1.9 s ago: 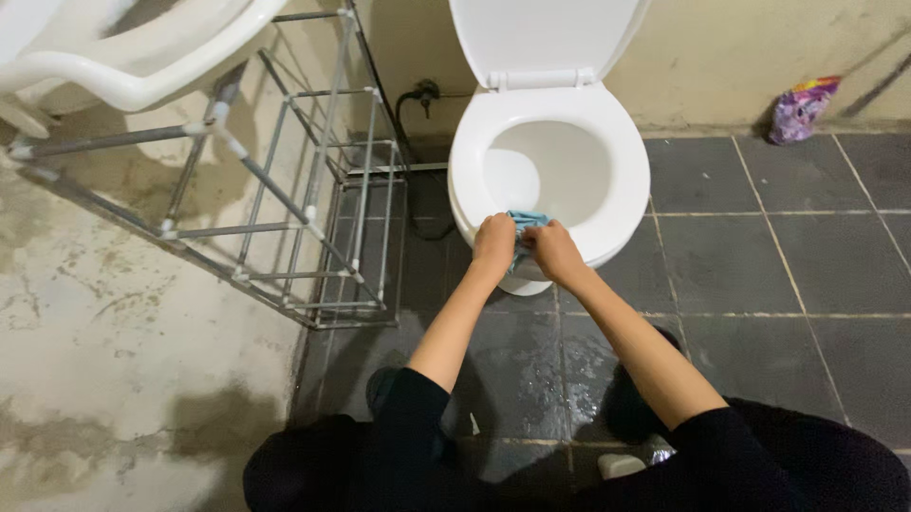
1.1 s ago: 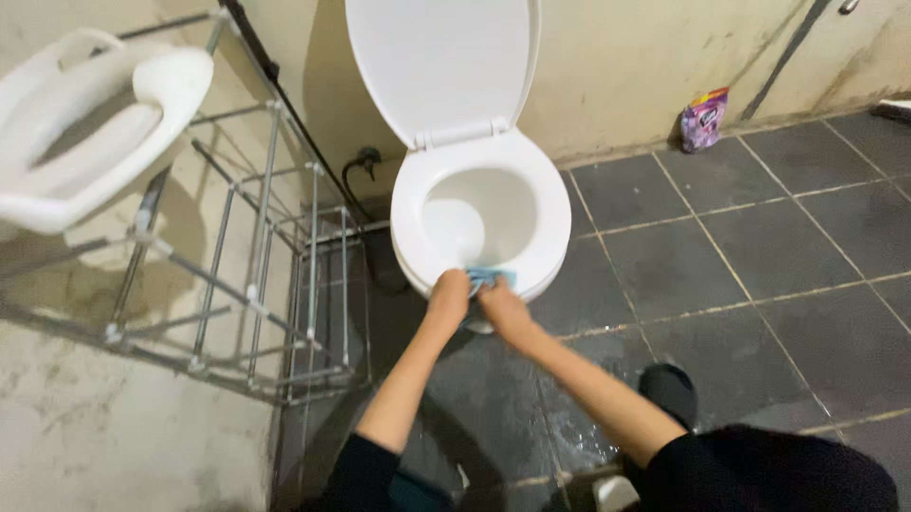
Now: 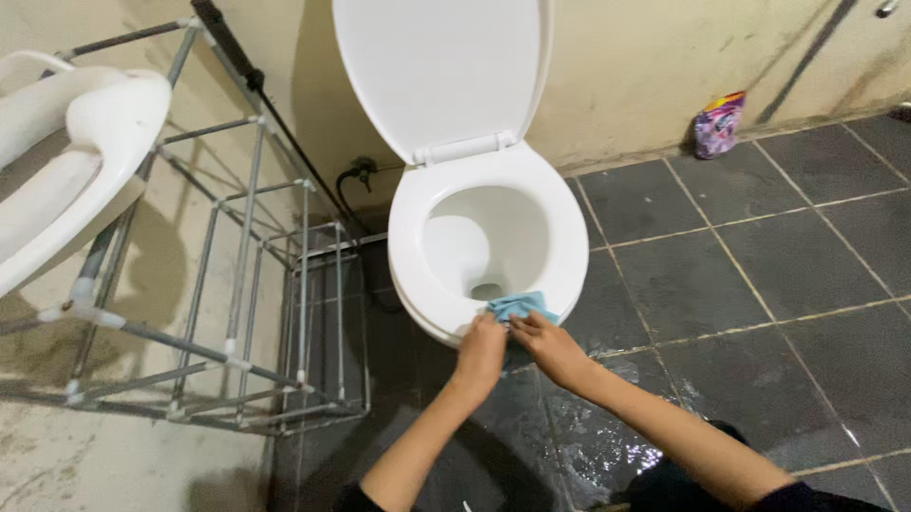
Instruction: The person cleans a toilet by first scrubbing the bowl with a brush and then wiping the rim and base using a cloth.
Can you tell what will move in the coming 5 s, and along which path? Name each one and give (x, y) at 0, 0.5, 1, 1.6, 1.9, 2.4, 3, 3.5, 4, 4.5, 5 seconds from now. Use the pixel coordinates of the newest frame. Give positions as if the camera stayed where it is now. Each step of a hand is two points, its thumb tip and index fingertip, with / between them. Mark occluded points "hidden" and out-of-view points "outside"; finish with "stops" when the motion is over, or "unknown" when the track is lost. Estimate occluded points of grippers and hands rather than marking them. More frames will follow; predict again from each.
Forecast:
light blue cloth: (520, 309) (402, 251) (436, 168) (522, 149) (442, 163) (443, 170) (548, 192) (573, 262) (554, 195) (477, 149) (407, 221)
left hand: (494, 335)/(495, 333) (392, 263)/(394, 267) (422, 176)/(425, 178) (504, 158)/(503, 154) (424, 174)/(426, 177) (428, 178)/(429, 182) (533, 199)/(536, 196) (558, 267)/(556, 271) (538, 203)/(538, 203) (465, 157)/(461, 156) (395, 220)/(394, 222)
right hand: (534, 343)/(512, 324) (413, 264)/(405, 258) (445, 180)/(440, 177) (517, 164)/(513, 163) (440, 179)/(433, 177) (449, 183)/(445, 182) (556, 201)/(553, 201) (582, 276)/(581, 276) (556, 208)/(554, 208) (480, 162)/(477, 163) (418, 225)/(413, 222)

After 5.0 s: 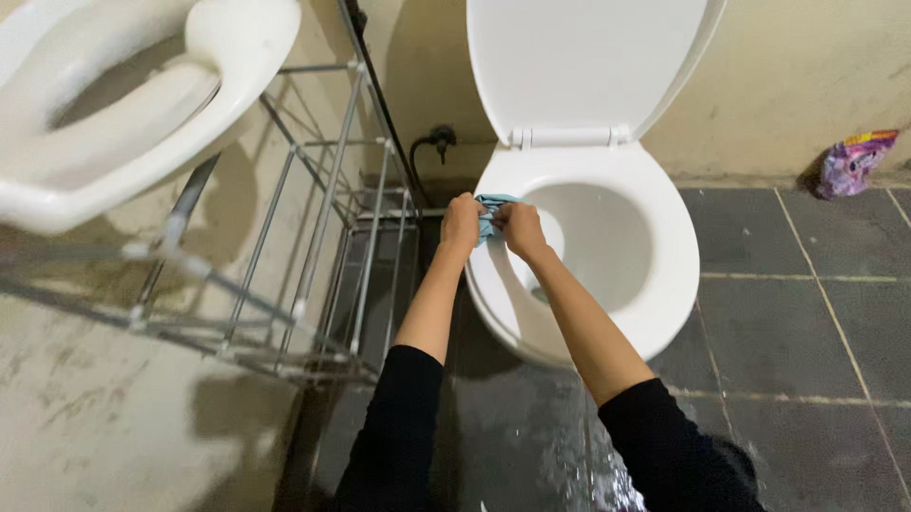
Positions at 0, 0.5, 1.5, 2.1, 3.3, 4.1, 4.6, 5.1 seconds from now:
light blue cloth: (491, 213) (506, 282) (492, 199) (502, 153) (593, 319) (673, 220) (619, 148) (535, 132)
left hand: (479, 210)/(477, 211) (489, 292)/(492, 284) (477, 195)/(473, 199) (481, 160)/(483, 163) (572, 316)/(576, 316) (649, 237)/(645, 241) (591, 166)/(593, 166) (512, 157)/(515, 155)
right hand: (501, 220)/(497, 214) (516, 291)/(516, 284) (502, 210)/(495, 209) (506, 169)/(501, 169) (623, 310)/(619, 311) (678, 239)/(669, 237) (610, 164)/(608, 162) (530, 162)/(529, 159)

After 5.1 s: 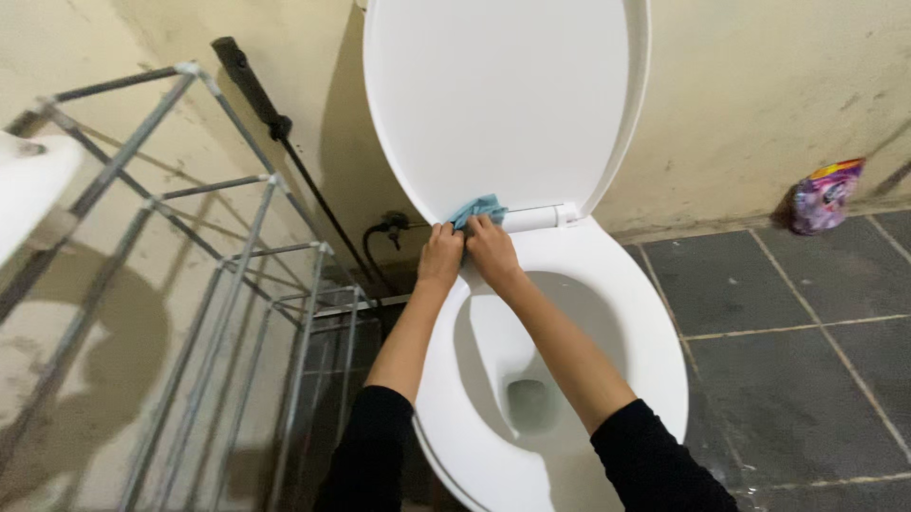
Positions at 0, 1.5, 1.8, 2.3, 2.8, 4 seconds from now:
light blue cloth: (478, 212) (421, 6) outside (631, 41) (603, 158) (422, 256)
left hand: (456, 242)/(459, 238) (407, 69)/(408, 65) outside (589, 66)/(589, 71) (569, 175)/(568, 175) (408, 281)/(410, 279)
right hand: (476, 244)/(475, 240) (431, 50)/(429, 41) outside (614, 73)/(614, 66) (588, 184)/(589, 173) (434, 270)/(427, 271)

